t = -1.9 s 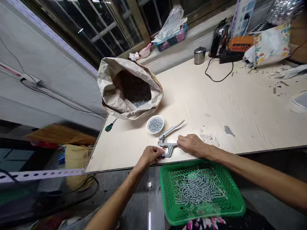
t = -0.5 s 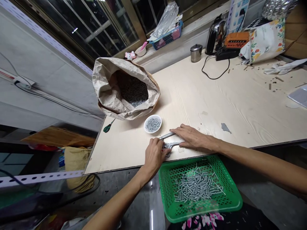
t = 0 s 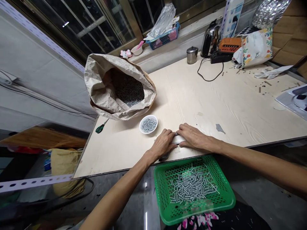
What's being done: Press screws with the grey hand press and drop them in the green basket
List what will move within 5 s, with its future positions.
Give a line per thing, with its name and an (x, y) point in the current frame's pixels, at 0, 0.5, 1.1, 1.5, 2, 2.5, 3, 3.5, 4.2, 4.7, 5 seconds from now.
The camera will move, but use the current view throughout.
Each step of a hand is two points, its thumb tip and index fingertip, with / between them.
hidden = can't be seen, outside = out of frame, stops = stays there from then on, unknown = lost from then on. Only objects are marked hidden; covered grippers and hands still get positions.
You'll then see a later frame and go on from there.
grey metal hand press: (175, 141) (169, 145) (164, 145) (164, 143) (164, 144) (164, 143) (162, 145) (163, 145) (164, 149) stops
small silver screw: hidden hidden hidden hidden hidden (150, 123) (154, 150) (156, 150) (158, 156) stops
left hand: (178, 145)/(176, 136) (168, 140)/(166, 132) (160, 153)/(154, 157) (156, 148)/(153, 155) (149, 128)/(151, 128) (150, 123)/(151, 124) (153, 151)/(154, 151) (156, 150)/(157, 152) (162, 155)/(154, 162) stops
right hand: (180, 144)/(178, 138) (178, 148)/(174, 134) (173, 144)/(174, 145) (174, 142)/(175, 144) (172, 142)/(175, 143) (172, 140)/(174, 143) (171, 143)/(174, 147) (172, 143)/(175, 146) (172, 148)/(174, 147) (176, 150)/(171, 136) (175, 149)/(170, 136)

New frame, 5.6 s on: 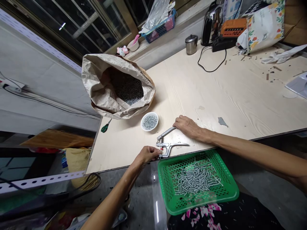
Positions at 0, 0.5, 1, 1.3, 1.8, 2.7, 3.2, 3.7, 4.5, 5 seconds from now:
grey metal hand press: (168, 145) (168, 145) (169, 144) (169, 145) (169, 145) (169, 145) (171, 146) (178, 143) (172, 134) (171, 136)
left hand: (164, 151)/(160, 156) (165, 151)/(158, 156) (166, 150)/(158, 156) (163, 150)/(159, 157) (159, 144)/(157, 149) (164, 151)/(160, 155) (164, 149)/(160, 155) (180, 149)/(180, 135) (177, 135)/(173, 127) (170, 134)/(166, 126)
right hand: (177, 126)/(176, 128) (175, 139)/(174, 125) (181, 146)/(179, 133) (181, 146)/(180, 133) (182, 147)/(179, 133) (180, 129)/(179, 131) (183, 152)/(178, 137) (184, 148)/(181, 135) (179, 133)/(174, 126) (179, 137)/(171, 126)

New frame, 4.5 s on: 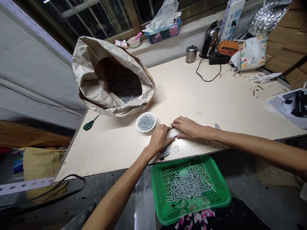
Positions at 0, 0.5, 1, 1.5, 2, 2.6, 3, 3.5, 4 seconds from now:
grey metal hand press: (169, 137) (169, 139) (165, 143) (174, 137) (172, 136) (172, 135) (172, 136) stops
small silver screw: hidden hidden hidden hidden hidden (159, 139) (159, 142) (165, 143) (165, 145)
left hand: (175, 138)/(171, 130) (168, 136)/(165, 128) (153, 152)/(155, 152) (167, 162)/(167, 160) (147, 122)/(148, 125) (157, 138)/(158, 140) (159, 142)/(160, 144) (166, 143)/(166, 144) (170, 145)/(166, 150)
right hand: (177, 137)/(172, 129) (177, 141)/(170, 128) (173, 139)/(173, 141) (182, 134)/(181, 135) (181, 134)/(179, 135) (181, 134)/(180, 134) (180, 134)/(180, 137) stops

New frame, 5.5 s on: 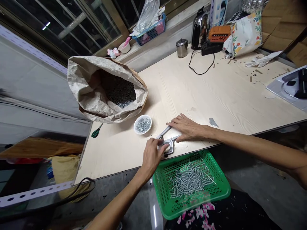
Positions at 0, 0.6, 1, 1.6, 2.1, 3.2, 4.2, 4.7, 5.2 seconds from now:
grey metal hand press: (169, 141) (175, 135) (175, 134) (167, 142) (168, 138) (167, 137) (166, 141) (167, 143) (168, 144)
small silver screw: hidden hidden hidden hidden hidden (150, 135) (161, 148) (162, 150) (162, 152)
left hand: (168, 143)/(164, 142) (178, 138)/(176, 127) (178, 134)/(177, 134) (162, 149)/(159, 155) (160, 162)/(160, 164) (151, 134)/(151, 135) (164, 147)/(161, 152) (166, 150)/(160, 156) (167, 151)/(161, 157)
right hand: (176, 142)/(167, 126) (184, 137)/(179, 128) (179, 133)/(181, 132) (176, 141)/(175, 140) (176, 135)/(177, 136) (176, 134)/(178, 137) (175, 137)/(178, 139) (172, 133)/(170, 132) (168, 127)/(169, 127)

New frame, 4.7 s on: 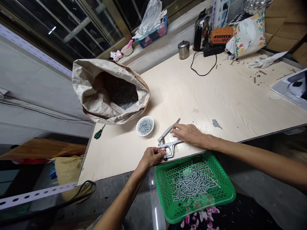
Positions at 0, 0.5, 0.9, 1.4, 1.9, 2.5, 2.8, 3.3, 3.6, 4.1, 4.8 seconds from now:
grey metal hand press: (170, 144) (170, 146) (171, 146) (173, 143) (178, 138) (170, 146) (169, 138) (170, 134) (170, 134) (170, 135) (168, 137)
small silver screw: hidden hidden hidden hidden hidden hidden hidden hidden hidden (151, 128) (161, 143)
left hand: (169, 152)/(163, 158) (170, 153)/(164, 159) (170, 153)/(165, 160) (175, 146)/(172, 138) (182, 140)/(180, 140) (162, 151)/(159, 157) (159, 153)/(159, 156) (146, 132)/(147, 135) (148, 129)/(149, 130) (151, 132)/(153, 128) (163, 143)/(162, 144)
right hand: (175, 135)/(172, 133) (170, 129)/(172, 129) (184, 146)/(173, 128) (183, 145)/(176, 133) (182, 138)/(184, 138) (179, 144)/(179, 142) (178, 135)/(179, 136) (179, 132)/(180, 133) (179, 132)/(180, 133) (178, 132)/(180, 135) (178, 136)/(177, 140)

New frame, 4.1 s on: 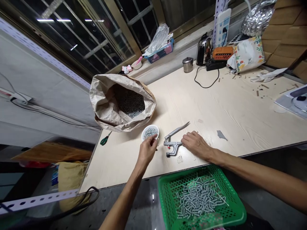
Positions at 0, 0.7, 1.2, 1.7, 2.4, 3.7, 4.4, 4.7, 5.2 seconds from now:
grey metal hand press: (175, 144) (173, 146) (173, 149) (175, 150) (181, 149) (173, 149) stops
small silver screw: (156, 137) (166, 152) (167, 155) (168, 157) hidden hidden hidden hidden hidden
small silver screw: hidden hidden hidden hidden hidden hidden hidden (153, 133) (167, 156)
left hand: (157, 140)/(158, 137) (168, 152)/(167, 153) (172, 155)/(168, 159) (173, 156)/(168, 160) (185, 152)/(185, 137) (164, 165)/(163, 170) (153, 134)/(153, 136) (154, 135)/(155, 134) (167, 155)/(166, 156)
right hand: (183, 141)/(185, 145) (183, 145)/(182, 149) (182, 145)/(184, 148) (183, 151)/(178, 133) (187, 152)/(180, 138) (183, 144)/(184, 145) (183, 144)/(184, 144) (183, 144)/(184, 143) (184, 144)/(186, 147)

